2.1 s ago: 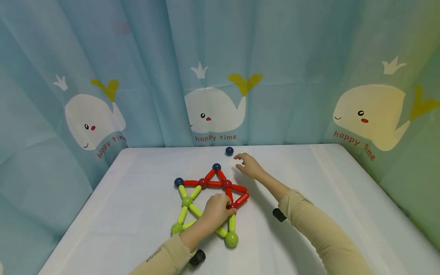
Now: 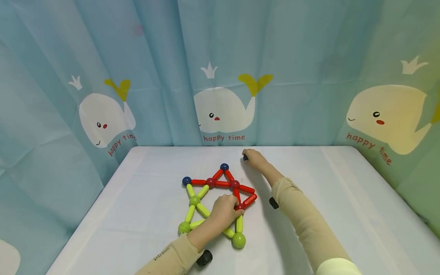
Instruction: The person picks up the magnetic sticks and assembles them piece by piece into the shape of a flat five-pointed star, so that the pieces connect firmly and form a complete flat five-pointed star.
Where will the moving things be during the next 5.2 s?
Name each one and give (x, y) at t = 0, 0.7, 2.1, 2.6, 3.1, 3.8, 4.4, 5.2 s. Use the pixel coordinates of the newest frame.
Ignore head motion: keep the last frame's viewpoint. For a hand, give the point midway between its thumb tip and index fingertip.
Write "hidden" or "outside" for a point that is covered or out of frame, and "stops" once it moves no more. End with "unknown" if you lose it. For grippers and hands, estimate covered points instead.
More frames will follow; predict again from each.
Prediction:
dark blue magnetic ball: (245, 157) (248, 163) (259, 191) (262, 192) (286, 182) (280, 177) (280, 170) (282, 171)
red and green magnetic stick star: (216, 202) (215, 203) (217, 202) (219, 202) (248, 194) (244, 190) (244, 183) (248, 184)
left hand: (250, 213) (251, 214) (249, 210) (248, 209) (231, 195) (233, 188) (233, 181) (231, 185)
right hand: (253, 158) (255, 163) (266, 192) (270, 193) (289, 182) (280, 179) (283, 171) (287, 171)

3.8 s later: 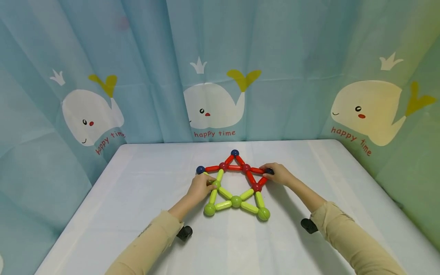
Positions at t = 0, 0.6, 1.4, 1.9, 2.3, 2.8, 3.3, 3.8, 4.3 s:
left hand: (225, 183) (225, 176) (223, 180) (210, 179) (202, 179) (204, 191) (202, 193) (212, 194) (226, 205)
right hand: (270, 172) (272, 165) (276, 165) (280, 163) (285, 166) (286, 178) (286, 185) (278, 195) (270, 207)

